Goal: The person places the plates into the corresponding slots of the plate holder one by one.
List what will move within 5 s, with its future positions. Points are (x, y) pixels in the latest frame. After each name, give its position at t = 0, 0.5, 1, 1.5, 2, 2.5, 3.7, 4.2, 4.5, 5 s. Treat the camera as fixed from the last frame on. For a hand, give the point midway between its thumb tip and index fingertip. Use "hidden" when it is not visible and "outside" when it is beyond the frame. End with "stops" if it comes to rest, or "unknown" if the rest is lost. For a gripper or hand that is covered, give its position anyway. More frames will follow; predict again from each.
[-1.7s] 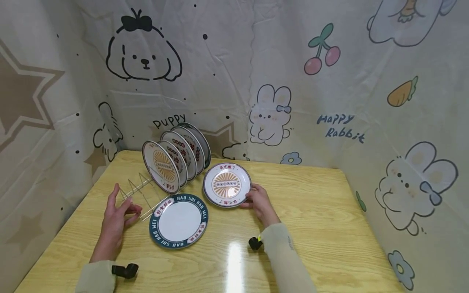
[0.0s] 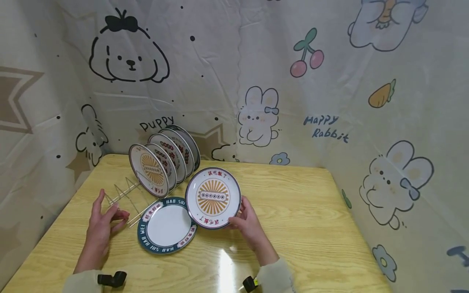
white plate with orange sunburst: (213, 197) (194, 208) (172, 204) (163, 198) (157, 193) (154, 189) (145, 180) (143, 179) stops
right hand: (230, 204) (212, 215) (190, 210) (177, 202) (172, 197) (169, 193) (161, 190) stops

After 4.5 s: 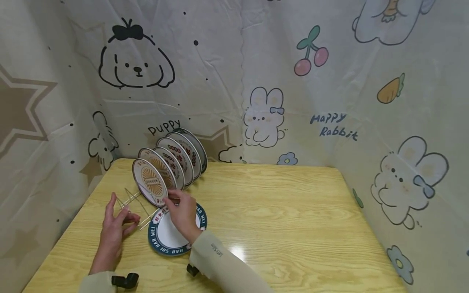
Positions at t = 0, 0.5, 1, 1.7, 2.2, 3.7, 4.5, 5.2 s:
white plate with teal lettered rim: (174, 230) (174, 230) (174, 230) (174, 230) (174, 230) (183, 229) (184, 225) (186, 225)
right hand: (167, 193) (167, 194) (171, 201) (201, 201) (204, 205) (205, 214) (206, 212) (209, 213)

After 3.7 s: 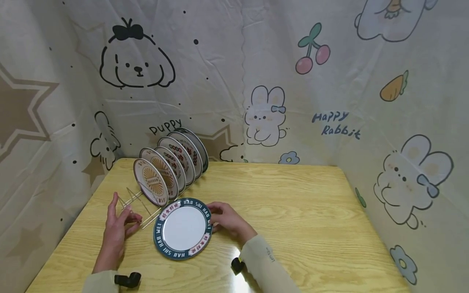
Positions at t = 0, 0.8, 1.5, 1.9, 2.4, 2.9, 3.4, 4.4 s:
white plate with teal lettered rim: (183, 229) (185, 225) (187, 225) (186, 224) (181, 223) (184, 213) (179, 208) (161, 200)
right hand: (206, 213) (208, 211) (210, 213) (212, 213) (209, 212) (210, 208) (202, 208) (180, 206)

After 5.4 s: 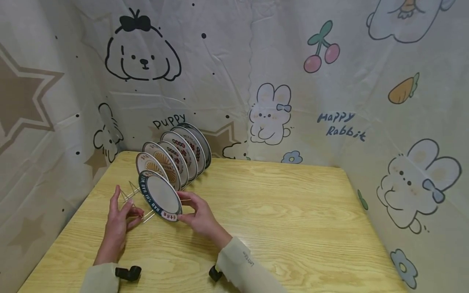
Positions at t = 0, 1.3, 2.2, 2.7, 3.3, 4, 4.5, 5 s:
white plate with orange sunburst: (150, 165) (150, 165) (150, 165) (150, 165) (150, 165) (150, 165) (164, 173) (165, 173)
white plate with teal lettered rim: (160, 195) (150, 186) (143, 183) (143, 183) (143, 184) (143, 184) (151, 187) (156, 191)
metal wire plate rack: (138, 201) (138, 201) (138, 201) (138, 201) (138, 201) (138, 201) (150, 211) (150, 210)
left hand: (127, 190) (127, 191) (127, 190) (127, 191) (127, 190) (128, 191) (131, 196) (135, 200)
right hand: (178, 203) (167, 195) (159, 196) (159, 197) (164, 197) (184, 194) (166, 207) (157, 214)

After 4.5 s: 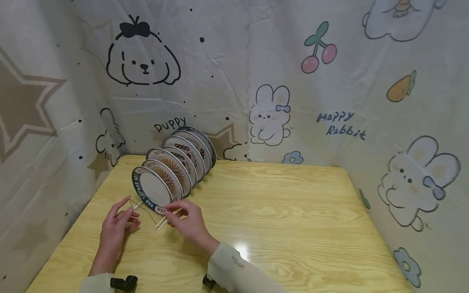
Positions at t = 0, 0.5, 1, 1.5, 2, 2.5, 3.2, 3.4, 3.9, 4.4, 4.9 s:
white plate with orange sunburst: (163, 173) (165, 174) (171, 176) (181, 176) (203, 178) (226, 179) (241, 174) stops
white plate with teal lettered rim: (152, 190) (158, 193) (164, 195) (173, 197) (197, 200) (224, 201) (242, 197) stops
metal wire plate rack: (150, 212) (152, 211) (157, 209) (168, 209) (193, 212) (222, 211) (241, 206) (241, 205) stops
left hand: (133, 199) (137, 202) (145, 205) (156, 208) (182, 211) (210, 215) (233, 212) (233, 210) stops
right hand: (168, 209) (159, 216) (161, 217) (172, 219) (199, 223) (229, 221) (251, 213) stops

